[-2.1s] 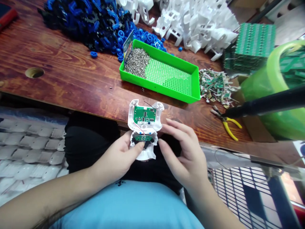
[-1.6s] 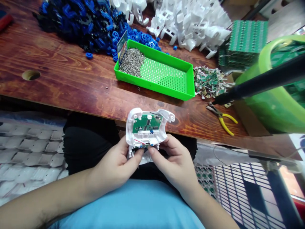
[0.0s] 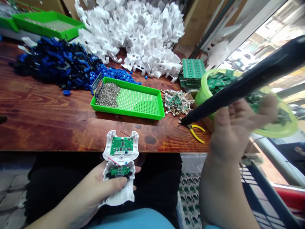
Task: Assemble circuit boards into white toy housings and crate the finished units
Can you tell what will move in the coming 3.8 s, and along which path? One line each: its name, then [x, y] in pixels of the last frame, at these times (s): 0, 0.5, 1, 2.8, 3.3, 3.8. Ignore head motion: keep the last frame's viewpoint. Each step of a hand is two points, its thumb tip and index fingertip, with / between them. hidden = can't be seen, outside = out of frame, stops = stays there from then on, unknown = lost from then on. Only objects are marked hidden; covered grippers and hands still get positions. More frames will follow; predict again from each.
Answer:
white toy housing with green circuit boards: [120, 165] [130, 143] [122, 139] [124, 145] [123, 145] [120, 141]
black electric screwdriver: [248, 83] [214, 54] [164, 36] hidden [143, 84] [164, 75]
left hand: [132, 175]/[135, 165] [138, 150]/[141, 143] [131, 140]/[131, 140] [130, 146]/[132, 141] [130, 143]/[130, 138] [128, 141]/[130, 138]

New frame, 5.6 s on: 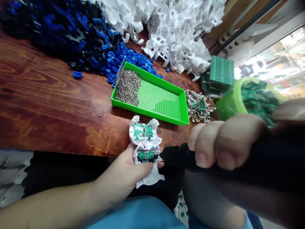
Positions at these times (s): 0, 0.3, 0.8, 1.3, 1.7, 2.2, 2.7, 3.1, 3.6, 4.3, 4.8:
black electric screwdriver: hidden hidden [263, 124] [277, 101] [261, 32] [253, 36] [280, 56] hidden hidden hidden hidden

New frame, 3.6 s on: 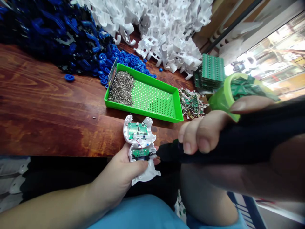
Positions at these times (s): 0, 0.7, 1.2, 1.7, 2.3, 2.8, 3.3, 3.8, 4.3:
white toy housing with green circuit boards: [142, 148] [141, 148] [140, 148] [140, 148] [141, 148] [142, 148] [145, 152] stops
black electric screwdriver: hidden [233, 152] hidden [267, 100] [235, 43] [245, 46] hidden hidden hidden

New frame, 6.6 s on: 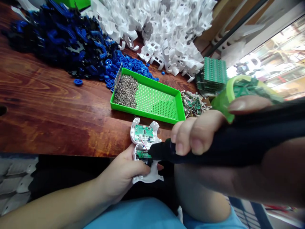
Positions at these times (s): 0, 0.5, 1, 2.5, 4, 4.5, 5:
white toy housing with green circuit boards: [146, 149] [146, 151] [145, 151] [142, 153] [143, 150] [144, 152] [150, 155]
left hand: [153, 171]/[158, 149] [154, 173]/[160, 151] [154, 171]/[159, 148] [146, 150]/[157, 148] [154, 165]/[155, 159] [156, 165]/[155, 150] [158, 167]/[157, 155]

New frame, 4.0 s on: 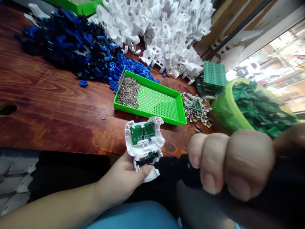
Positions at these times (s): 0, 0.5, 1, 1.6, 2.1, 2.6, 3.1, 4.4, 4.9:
white toy housing with green circuit boards: [145, 149] [146, 150] [151, 154] [152, 156] [153, 155] [152, 156] [151, 155] stops
black electric screwdriver: hidden hidden [251, 109] [245, 60] [237, 59] [270, 69] hidden hidden [209, 171]
left hand: [156, 163]/[157, 157] [157, 163]/[156, 150] [159, 165]/[158, 154] [161, 170]/[166, 158] [163, 166]/[162, 157] [163, 166]/[159, 152] [162, 163]/[157, 144] [162, 163]/[157, 140] [162, 162]/[166, 142]

